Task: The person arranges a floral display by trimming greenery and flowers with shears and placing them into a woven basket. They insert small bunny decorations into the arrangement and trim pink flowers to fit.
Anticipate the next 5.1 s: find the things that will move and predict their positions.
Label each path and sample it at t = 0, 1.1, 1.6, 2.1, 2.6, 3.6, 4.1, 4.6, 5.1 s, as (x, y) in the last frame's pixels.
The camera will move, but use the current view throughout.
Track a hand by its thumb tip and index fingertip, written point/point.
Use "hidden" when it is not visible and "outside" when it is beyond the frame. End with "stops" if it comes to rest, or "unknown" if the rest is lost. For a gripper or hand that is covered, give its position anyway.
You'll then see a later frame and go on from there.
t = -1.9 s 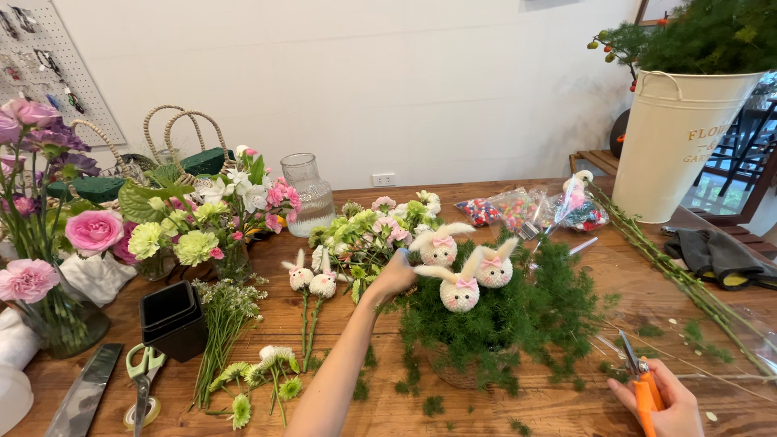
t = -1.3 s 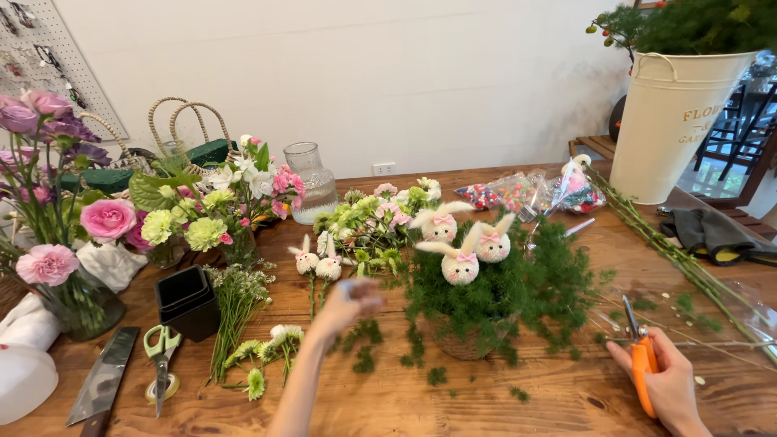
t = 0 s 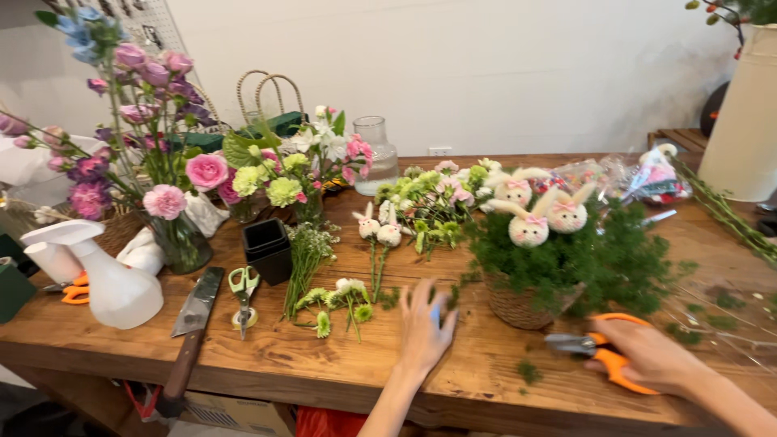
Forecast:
orange-handled shears: (601, 350) (641, 333) (635, 323) (640, 324) (643, 335) (405, 288) stops
pink spray carnation stem: hidden hidden hidden hidden hidden (342, 174) (342, 174) (322, 163) (319, 174)
left hand: (459, 308)/(455, 296) (382, 279)/(384, 270) (288, 280)/(291, 269) (296, 251)/(303, 239) (299, 261)/(300, 254) (316, 186)/(314, 180) (319, 185)/(322, 174) (325, 172)/(328, 171) (328, 173)/(329, 171)
right hand: (574, 368)/(586, 343) (651, 348)/(633, 311) (608, 323)/(628, 294) (640, 339)/(636, 309) (614, 337)/(631, 328) (397, 283)/(388, 291) stops

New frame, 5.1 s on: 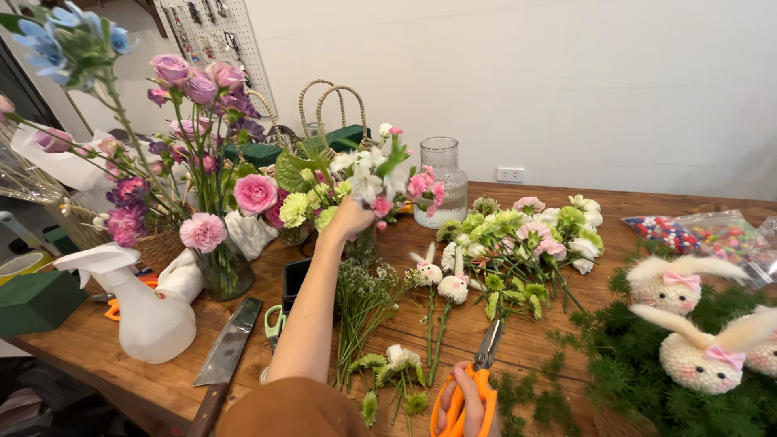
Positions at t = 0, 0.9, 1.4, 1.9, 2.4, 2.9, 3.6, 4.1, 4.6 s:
orange-handled shears: (476, 376) (475, 381) (475, 377) (470, 383) outside outside outside outside outside
pink spray carnation stem: (380, 210) (370, 228) (361, 231) (409, 276) (453, 394) (579, 429) outside outside (494, 423)
left hand: (390, 210)/(392, 207) (401, 237)/(405, 234) (381, 216)/(384, 223) (412, 277)/(417, 275) (446, 404)/(426, 366) outside outside outside outside
right hand: (460, 367)/(453, 375) (461, 366)/(456, 374) (459, 368)/(454, 373) (452, 370)/(453, 372) outside outside outside outside outside

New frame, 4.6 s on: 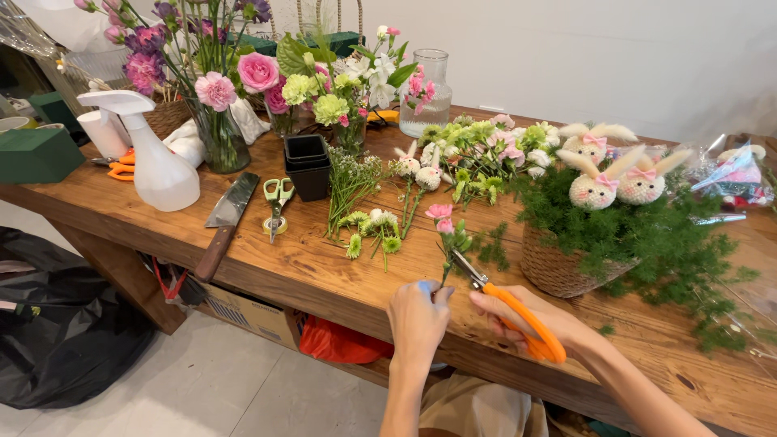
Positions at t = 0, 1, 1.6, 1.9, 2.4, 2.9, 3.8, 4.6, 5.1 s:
orange-handled shears: (504, 303) (518, 315) (507, 323) (511, 322) (516, 326) (526, 316) (516, 304) (521, 304) (526, 294)
pink spray carnation stem: (449, 243) (467, 241) (468, 240) (472, 242) (483, 237) (448, 220) (477, 218) (515, 162) (529, 173)
left hand: (452, 291)/(439, 313) (461, 277)/(458, 293) (470, 281)/(466, 289) (469, 283)/(467, 286) (468, 283)/(470, 280) (455, 259)/(459, 255) (488, 245)/(482, 240) (515, 186)/(521, 174) (521, 192)/(537, 173)
right hand: (470, 299)/(489, 323) (485, 312)/(510, 333) (482, 317)/(499, 341) (490, 308)/(493, 338) (500, 297)/(493, 340) (502, 296)/(503, 329) (499, 317)/(528, 294) (495, 326)/(522, 298) (503, 316)/(512, 279)

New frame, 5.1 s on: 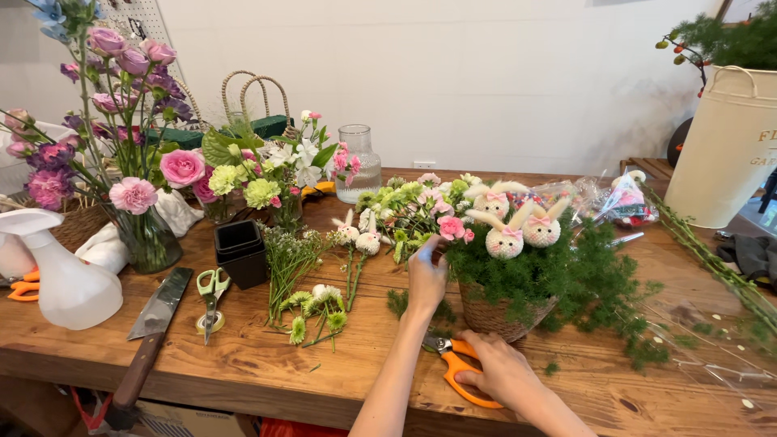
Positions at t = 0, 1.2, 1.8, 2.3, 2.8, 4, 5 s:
pink spray carnation stem: (450, 238) (449, 348) (462, 350) (474, 353) (481, 357) (500, 364) (499, 388)
left hand: (447, 257)/(457, 238) (425, 366)/(422, 358) (472, 360)/(479, 353) (476, 354)/(483, 345) (486, 365)/(492, 351) (503, 406)/(519, 399) (476, 384)/(467, 354)
right hand: (458, 380)/(461, 339) (461, 359)/(452, 343) (457, 378)/(444, 356) (471, 368)/(461, 350) (480, 371)/(475, 355) (501, 383)/(492, 365) (501, 406)/(498, 384)

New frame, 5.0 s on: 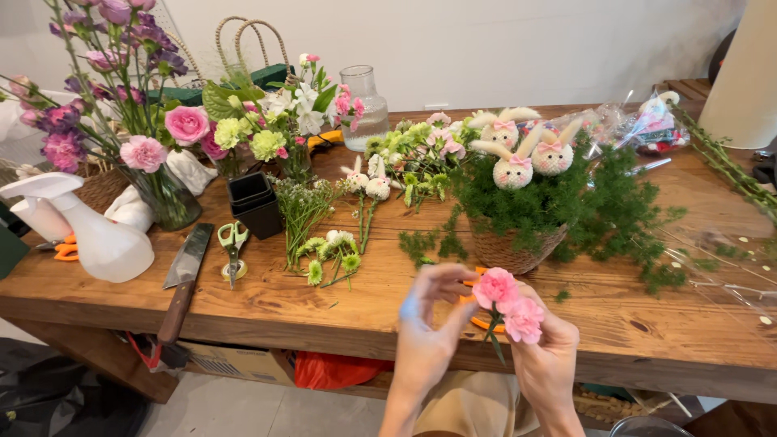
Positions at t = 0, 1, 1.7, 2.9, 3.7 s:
pink spray carnation stem: (504, 311) (545, 285) (548, 292) (529, 289) (424, 183)
left hand: (480, 307)/(471, 280) (501, 287)/(499, 278) (502, 287)/(501, 274) (491, 301)/(480, 258) (439, 203)/(443, 202)
right hand: (505, 326)/(503, 307) (504, 301)/(493, 283) (505, 300)/(495, 289) (493, 297)/(483, 291) (490, 282)/(494, 256)

